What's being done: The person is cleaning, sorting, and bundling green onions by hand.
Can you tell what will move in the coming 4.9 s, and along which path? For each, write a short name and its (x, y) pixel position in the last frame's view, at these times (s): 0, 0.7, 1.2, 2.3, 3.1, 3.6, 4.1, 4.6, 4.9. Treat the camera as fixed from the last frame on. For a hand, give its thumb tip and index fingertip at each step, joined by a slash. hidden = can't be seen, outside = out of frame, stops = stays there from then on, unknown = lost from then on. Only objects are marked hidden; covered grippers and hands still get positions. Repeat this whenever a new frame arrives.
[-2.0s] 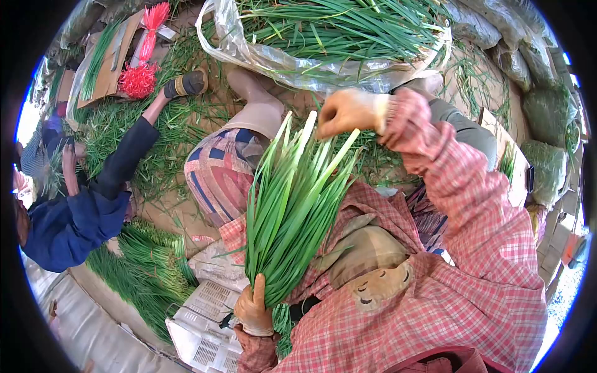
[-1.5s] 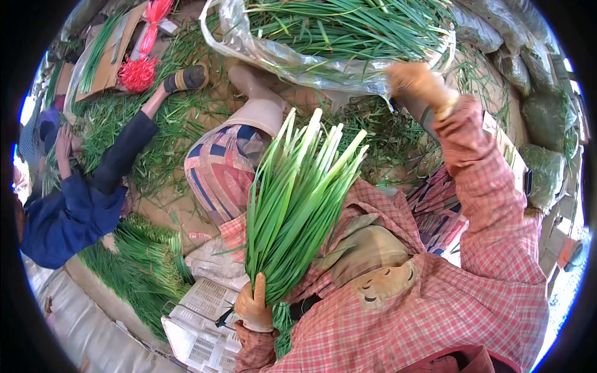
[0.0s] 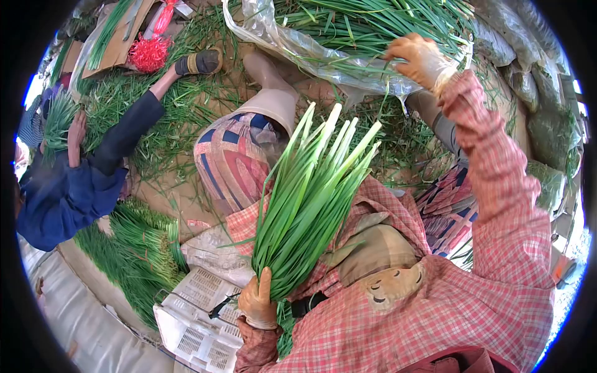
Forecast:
bunch of green onions: (303, 207) (296, 211) (301, 206) (266, 219) (274, 216) (280, 214) (278, 213) (271, 217) (277, 214)
thin green onion stalk: hidden hidden hidden hidden (364, 118) (442, 115) hidden hidden hidden
left hand: (270, 284)/(266, 267) (273, 284)/(265, 269) (283, 282)/(259, 266) (281, 291)/(258, 268) (283, 293)/(257, 266) (279, 288)/(257, 265) (276, 285)/(264, 265) (267, 284)/(262, 267) (270, 283)/(263, 264)
right hand: (394, 65)/(391, 57) (308, 165)/(312, 155) (371, 94)/(359, 65) (352, 202)/(354, 159) (374, 76)/(362, 86) (479, 62)/(473, 69) (414, 122)/(415, 98) (326, 165)/(328, 162) (413, 106)/(412, 90)

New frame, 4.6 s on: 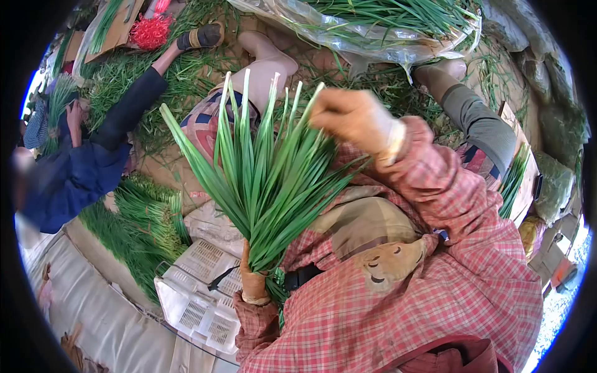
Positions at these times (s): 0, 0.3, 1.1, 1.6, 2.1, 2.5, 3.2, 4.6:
bunch of green onions: (266, 182) (271, 179) hidden hidden hidden hidden hidden (447, 112)
right hand: (315, 122)/(318, 120) (416, 72)/(414, 57) (357, 130)/(355, 115) (373, 89)/(372, 85) (328, 43)/(327, 53) (327, 147)/(331, 136) (319, 163)/(321, 158) (463, 125)/(404, 101)

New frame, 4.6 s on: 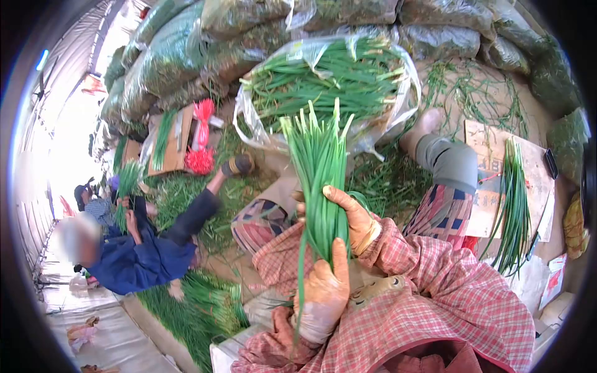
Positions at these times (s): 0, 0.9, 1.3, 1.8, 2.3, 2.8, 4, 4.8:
bunch of green onions: (322, 186) (330, 218) (328, 223) (314, 217) (324, 210) (325, 207) (315, 204) (191, 173)
left hand: (330, 272)/(333, 241) (284, 210)/(320, 161) (288, 204)/(319, 159) (288, 213)/(312, 171) (293, 208)/(319, 168) (292, 202)/(315, 164) (286, 191)/(318, 157) (159, 158)/(153, 160)
right hand: (326, 189)/(302, 192) (359, 274)/(375, 221) (379, 276)/(384, 234) (292, 185)/(280, 164) (308, 168)/(294, 155) (316, 160)/(304, 150) (245, 170)/(252, 167) (394, 149)/(389, 134)

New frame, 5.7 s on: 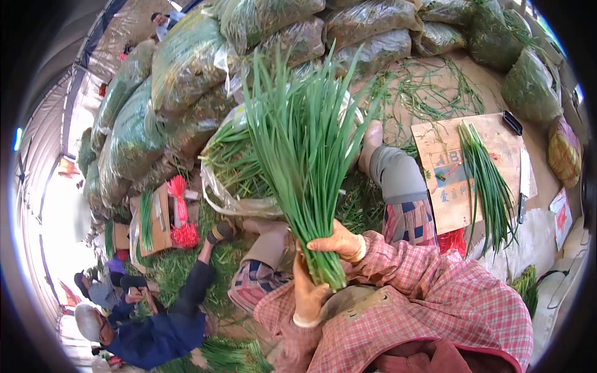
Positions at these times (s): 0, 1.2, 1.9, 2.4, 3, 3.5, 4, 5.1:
bunch of green onions: (306, 168) (239, 269) (237, 272) (242, 271) (243, 272) (240, 264) (243, 264) (238, 279)
left hand: (329, 283)/(307, 250) (297, 324)/(301, 304) (301, 322)/(305, 314) (297, 323)/(300, 313) (298, 319)/(302, 311) (307, 317)/(305, 307) (308, 318)/(307, 310) (276, 300)/(280, 288)
right hand: (312, 249)/(295, 227) (287, 322)/(275, 315) (216, 258)/(212, 243) (259, 193)/(260, 201) (242, 215)/(233, 213) (235, 260)/(226, 261) (251, 262)/(264, 246) (293, 235)/(297, 237)

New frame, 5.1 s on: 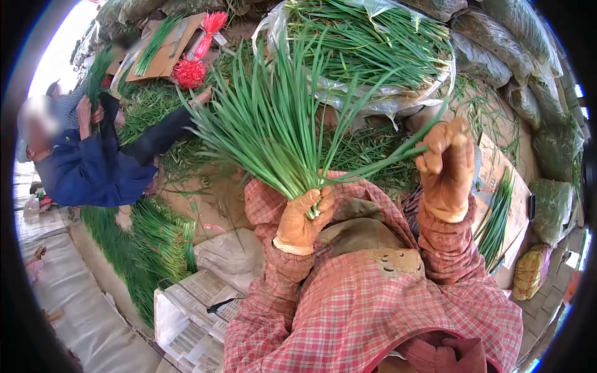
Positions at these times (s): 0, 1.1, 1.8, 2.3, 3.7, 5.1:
bunch of green onions: (275, 135) (234, 138) (241, 142) (225, 148) (274, 182) (277, 181)
yellow-tipped green onion leaf: (396, 157) hidden (347, 161) hidden hidden hidden
left hand: (314, 190)/(323, 177) (290, 170)/(286, 162) (281, 168)/(287, 164) (267, 238)/(269, 223) (243, 257)/(243, 246) (246, 256)/(241, 245)
right hand: (466, 128)/(452, 132) (399, 141)/(408, 112) (325, 178)/(330, 176) (374, 173)/(372, 141) (332, 118)/(334, 112) (332, 149)/(335, 146)

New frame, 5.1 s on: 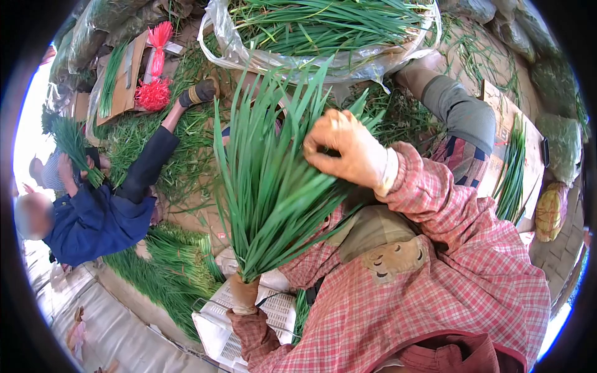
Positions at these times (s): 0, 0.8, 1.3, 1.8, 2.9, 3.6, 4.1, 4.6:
bunch of green onions: (271, 186) (291, 191) (290, 192) (294, 190) (295, 194) (157, 190) (100, 65) outside
left hand: (261, 272)/(253, 263) (264, 271)/(248, 261) (265, 266)/(249, 259) (261, 267)/(247, 258) (261, 271)/(246, 260) (96, 288)/(72, 268) unknown
right hand: (314, 155)/(316, 152) (426, 115)/(425, 114) (359, 106)/(345, 99) (383, 78)/(393, 70) (354, 175)/(335, 158) (421, 126)/(419, 93) (443, 137)/(446, 106) (425, 155)/(422, 130)

